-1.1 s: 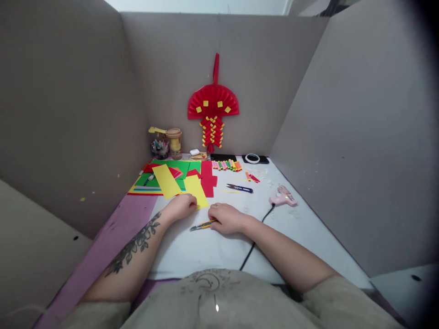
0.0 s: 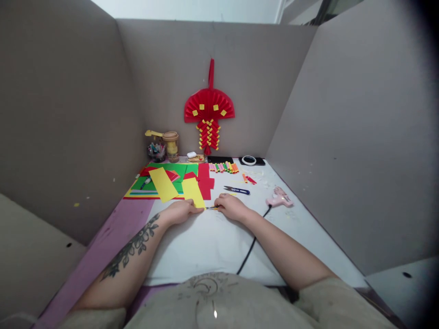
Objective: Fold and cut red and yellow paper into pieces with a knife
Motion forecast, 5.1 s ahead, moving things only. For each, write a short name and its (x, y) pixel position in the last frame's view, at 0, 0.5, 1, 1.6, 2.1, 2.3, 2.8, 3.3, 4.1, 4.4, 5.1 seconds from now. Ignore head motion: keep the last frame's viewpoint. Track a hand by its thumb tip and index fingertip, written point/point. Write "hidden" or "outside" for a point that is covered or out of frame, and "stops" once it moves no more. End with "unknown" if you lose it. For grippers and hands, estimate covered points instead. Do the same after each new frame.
left hand: (199, 212)/(198, 212) (197, 212)/(199, 213) (196, 211)/(192, 214) (194, 210)/(200, 208) (196, 212)/(205, 210) stops

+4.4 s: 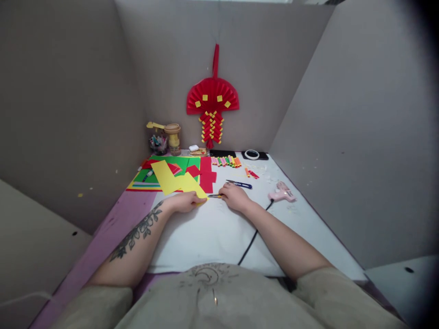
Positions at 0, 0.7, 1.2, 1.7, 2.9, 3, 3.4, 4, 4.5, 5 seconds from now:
yellow utility knife: (222, 196) (216, 205) (223, 196) (223, 199) (216, 204) stops
right hand: (222, 196)/(220, 195) (216, 204)/(213, 204) (222, 196)/(220, 196) (221, 199)/(219, 199) (216, 204)/(214, 204) stops

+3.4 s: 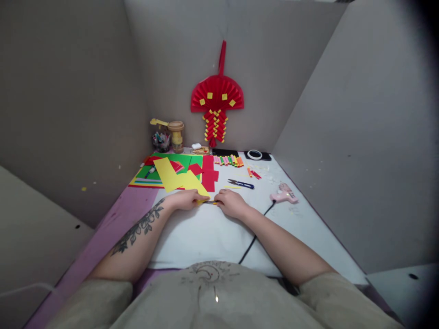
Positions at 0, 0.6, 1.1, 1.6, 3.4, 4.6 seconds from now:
yellow utility knife: (218, 203) (218, 203) (218, 203) (218, 203) (212, 209) (212, 218)
thin yellow paper strip: hidden hidden hidden hidden (203, 202) (226, 187)
left hand: (197, 203)/(209, 199) (196, 203)/(209, 200) (196, 202)/(208, 200) (196, 203)/(208, 200) (194, 203)/(206, 200) (195, 195)/(192, 198)
right hand: (217, 202)/(215, 202) (217, 202)/(216, 203) (218, 202)/(215, 202) (217, 202)/(215, 202) (209, 208)/(206, 207) (234, 185)/(233, 187)

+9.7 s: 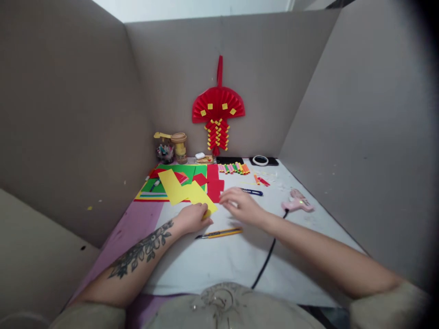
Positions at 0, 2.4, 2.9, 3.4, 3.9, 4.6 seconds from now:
left hand: (211, 220)/(204, 216) (205, 215)/(203, 218) (205, 214)/(203, 217) (204, 214)/(203, 218) (201, 215)/(201, 220) (198, 214)/(198, 218)

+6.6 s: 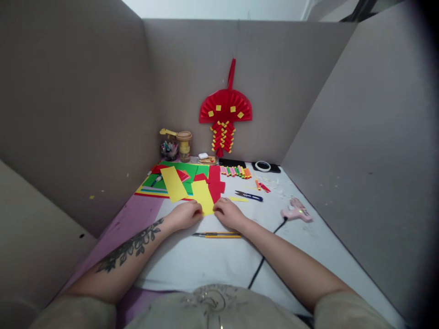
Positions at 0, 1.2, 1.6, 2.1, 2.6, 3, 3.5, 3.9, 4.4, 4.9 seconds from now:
yellow utility knife: (217, 235) (217, 235) (214, 233) (229, 211) (231, 214) (232, 215) (231, 215) (231, 214) (230, 214) (228, 208)
left hand: (200, 215)/(201, 215) (201, 218)/(198, 222) (198, 211)/(203, 214) (199, 213)/(204, 214) (201, 215)/(209, 215) (201, 215)/(210, 214) (199, 213)/(209, 213) (201, 219)/(203, 219) (206, 221)/(203, 224) (204, 212)/(203, 214)
right hand: (217, 211)/(213, 212) (220, 216)/(218, 219) (215, 237)/(216, 231) (231, 211)/(229, 210) (234, 214)/(229, 213) (236, 217)/(230, 217) (235, 217)/(229, 217) (232, 214)/(227, 213) (232, 214)/(227, 214) (230, 208)/(226, 207)

